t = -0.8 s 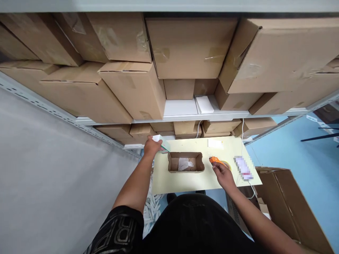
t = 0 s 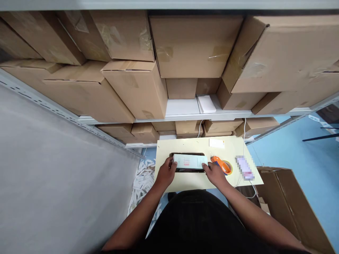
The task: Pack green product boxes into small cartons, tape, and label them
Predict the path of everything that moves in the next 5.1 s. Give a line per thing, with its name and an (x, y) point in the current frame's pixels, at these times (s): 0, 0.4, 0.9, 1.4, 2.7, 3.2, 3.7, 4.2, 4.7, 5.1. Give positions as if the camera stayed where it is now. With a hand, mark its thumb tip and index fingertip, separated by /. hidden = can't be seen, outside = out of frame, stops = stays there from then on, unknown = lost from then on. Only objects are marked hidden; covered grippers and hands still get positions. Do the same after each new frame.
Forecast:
small brown carton: (189, 162) (187, 161) (187, 163) (187, 170) outside outside outside outside outside (169, 214)
green product box: (190, 162) (187, 164) (185, 162) (182, 175) outside outside outside outside outside (161, 246)
white packing paper piece: hidden hidden hidden hidden hidden hidden outside hidden outside (169, 208)
right hand: (203, 163)/(207, 172) (201, 166)/(204, 168) (201, 167)/(202, 165) (198, 163)/(197, 159) outside outside outside outside outside (189, 204)/(187, 197)

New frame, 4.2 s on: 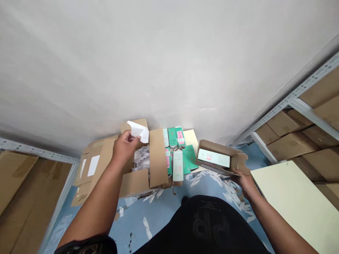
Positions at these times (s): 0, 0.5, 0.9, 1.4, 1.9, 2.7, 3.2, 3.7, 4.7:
small brown carton: (220, 158) (235, 168) (282, 188) (324, 205) (319, 201) (322, 200) (316, 200) (316, 201) (319, 192)
green product box: (214, 158) (236, 170) (278, 184) (322, 201) (316, 197) (323, 199) hidden hidden hidden
orange and blue tape dispenser: outside outside outside outside outside outside outside outside (331, 215)
white packing paper piece: (139, 131) (241, 166) (285, 187) (330, 207) (322, 203) (327, 203) hidden hidden hidden
left hand: (139, 137)/(137, 136) (234, 170)/(240, 166) (268, 179)/(260, 168) (310, 196)/(300, 180) (298, 188)/(312, 178) (305, 186)/(313, 181) (311, 184)/(310, 186) (305, 184)/(304, 186) (331, 187)/(323, 193)
right hand: (232, 169)/(232, 166) (248, 180)/(246, 176) (298, 209)/(291, 205) unknown

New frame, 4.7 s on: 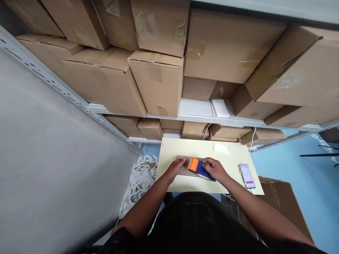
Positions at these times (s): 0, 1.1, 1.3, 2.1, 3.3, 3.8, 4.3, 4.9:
small brown carton: (186, 167) (186, 168) (187, 168) (190, 169) hidden (193, 166) stops
orange and blue tape dispenser: (200, 168) (193, 166) (191, 167) (190, 165) (218, 169) (221, 184) (218, 166) (221, 167)
left hand: (185, 159)/(188, 162) (171, 161)/(171, 164) unknown
right hand: (204, 165)/(202, 165) (194, 164)/(196, 162) (192, 164)/(195, 163) (190, 163)/(194, 161) (216, 166)/(219, 166) (214, 173)/(219, 179) (220, 170)/(220, 166) (205, 168)/(203, 166)

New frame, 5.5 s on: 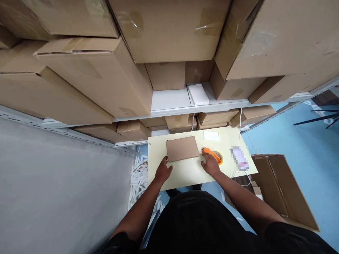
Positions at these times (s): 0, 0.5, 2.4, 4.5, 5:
orange and blue tape dispenser: (213, 155) (211, 158) (207, 178) hidden (202, 166)
left hand: (171, 165)/(168, 157) (190, 171)/(191, 171) (195, 146)/(196, 145) (191, 173)/(186, 157) (181, 164)/(179, 145)
right hand: (203, 162)/(202, 155) (213, 164)/(212, 163) (207, 171)/(201, 176) unknown

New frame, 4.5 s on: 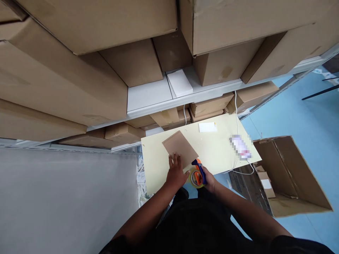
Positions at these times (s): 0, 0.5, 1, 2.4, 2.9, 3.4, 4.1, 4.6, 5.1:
orange and blue tape dispenser: hidden (199, 162) hidden (197, 178) (195, 156) (194, 156) (193, 155) (198, 179) (199, 180)
left hand: (188, 171)/(181, 155) (177, 162)/(172, 143) (176, 159)/(169, 143) (183, 159)/(172, 145) (176, 171)/(173, 152) (181, 168)/(172, 150) (181, 169)/(172, 150) (182, 166)/(172, 150) (187, 170)/(176, 156)

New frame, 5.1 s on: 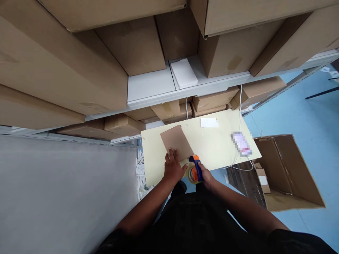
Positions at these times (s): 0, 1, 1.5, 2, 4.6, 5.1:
small brown carton: (177, 143) (177, 144) (177, 147) (176, 146) (189, 145) (190, 145)
orange and blue tape dispenser: (197, 174) (199, 176) (196, 171) (200, 154) (197, 185) hidden
left hand: (186, 164)/(176, 150) (185, 159)/(175, 142) (188, 160)/(176, 146) (178, 167)/(178, 150) (196, 161)/(192, 146) (198, 160)/(193, 145)

